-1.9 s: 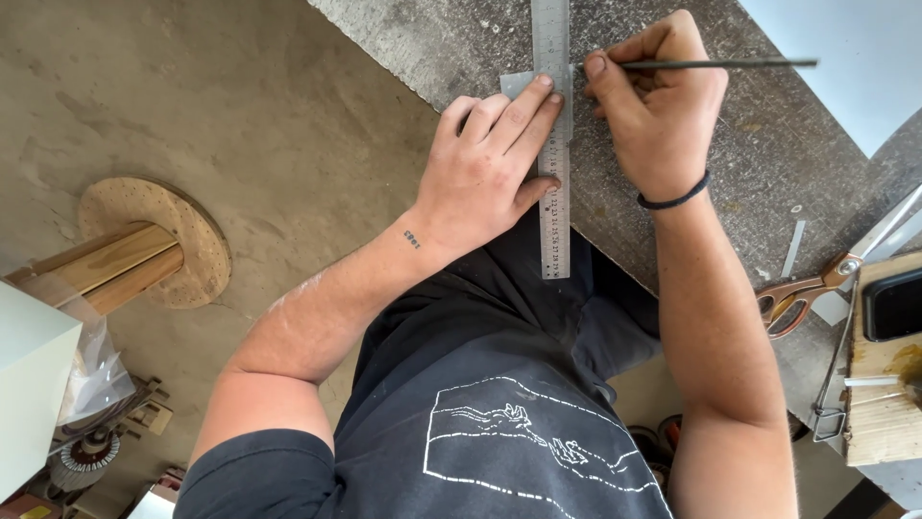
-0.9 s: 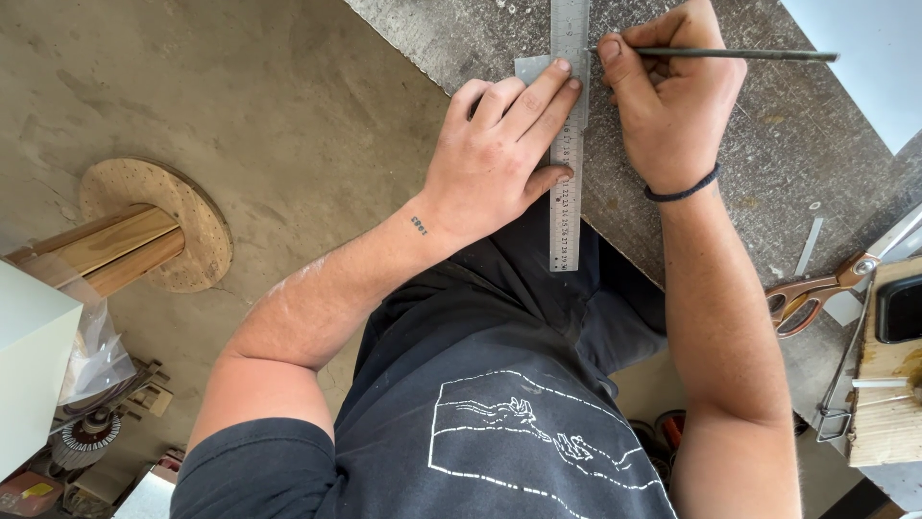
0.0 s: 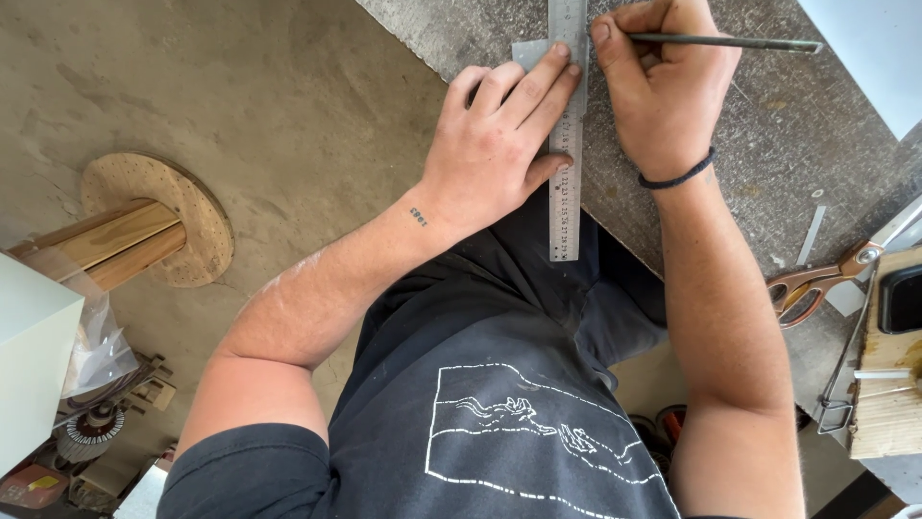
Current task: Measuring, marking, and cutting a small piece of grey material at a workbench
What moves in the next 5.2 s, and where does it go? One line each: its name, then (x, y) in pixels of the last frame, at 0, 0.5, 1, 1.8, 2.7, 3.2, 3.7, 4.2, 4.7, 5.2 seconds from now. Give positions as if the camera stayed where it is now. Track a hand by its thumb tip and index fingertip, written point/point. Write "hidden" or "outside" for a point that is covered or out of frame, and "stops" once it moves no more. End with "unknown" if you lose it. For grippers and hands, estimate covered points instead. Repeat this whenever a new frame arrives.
steel ruler: (568, 115) (566, 127) (567, 128) (566, 127) (567, 138) (637, 41) (763, 99) stops
thin metal scribing rod: (706, 40) (684, 122) (713, 57) (708, 39) (671, 139) (712, 106) (744, 155) stops
small grey square sheet: (533, 55) (533, 55) (533, 55) (533, 55) (533, 55) (532, 108) (602, 259) (675, 316) (670, 323) (676, 345)
left hand: (569, 158)/(571, 68) (562, 156)/(573, 69) (561, 157)/(571, 68) (561, 159)/(571, 69) (567, 158)/(572, 70) (516, 154)/(531, 126) (603, 259)/(598, 225) (668, 307)/(694, 296) (675, 306)/(692, 304) (660, 332)/(666, 336)
right hand: (603, 16)/(625, 31) (595, 78)/(619, 100) (600, 42)/(627, 64) (604, 12)/(624, 31) (604, 111)/(620, 118) (666, 112)/(658, 113) (667, 262)/(694, 237) (660, 303)/(684, 292) (670, 302)/(679, 301) (675, 334)/(677, 345)

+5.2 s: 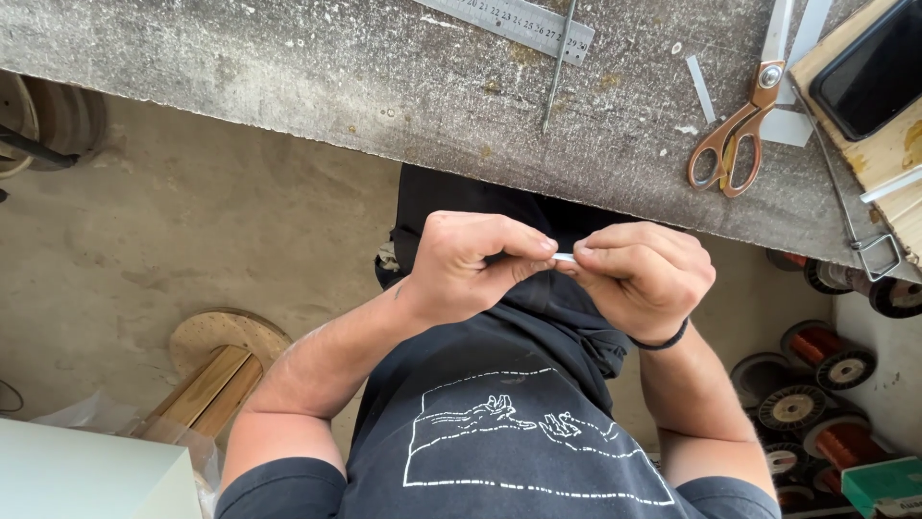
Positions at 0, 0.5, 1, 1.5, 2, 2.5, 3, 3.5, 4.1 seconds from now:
small grey square sheet: (563, 258) (567, 247) (560, 232) (570, 214) (569, 233) (563, 222) (561, 248) (545, 264) (555, 251)
left hand: (551, 254)/(550, 255) (564, 247)/(559, 248) (529, 227)/(545, 226) (534, 221)/(530, 164) (569, 232)/(578, 214) (559, 219)/(560, 217) (551, 242)/(544, 243) (536, 256)/(510, 259) (536, 254)/(542, 242)
right hand: (569, 249)/(583, 258) (552, 250)/(574, 249) (579, 245)/(590, 231) (605, 215)/(604, 207) (575, 224)/(584, 214) (569, 212)/(571, 215) (565, 244)/(576, 246) (540, 268)/(555, 260) (542, 261)/(565, 251)

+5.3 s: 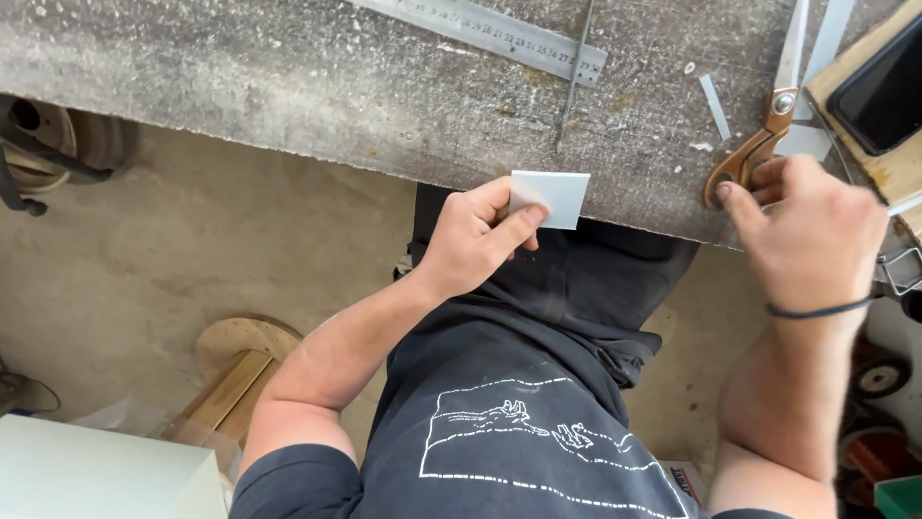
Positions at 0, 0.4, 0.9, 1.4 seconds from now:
copper-handled scissors: (778, 118) (756, 196) (557, 252) (551, 253)
left hand: (539, 213)/(545, 212) (522, 204)/(528, 221) (527, 202)/(526, 228) (526, 203)/(513, 234)
right hand: (725, 190)/(764, 183) (675, 253)/(669, 242) (541, 334)/(542, 274) (541, 336)/(539, 278)

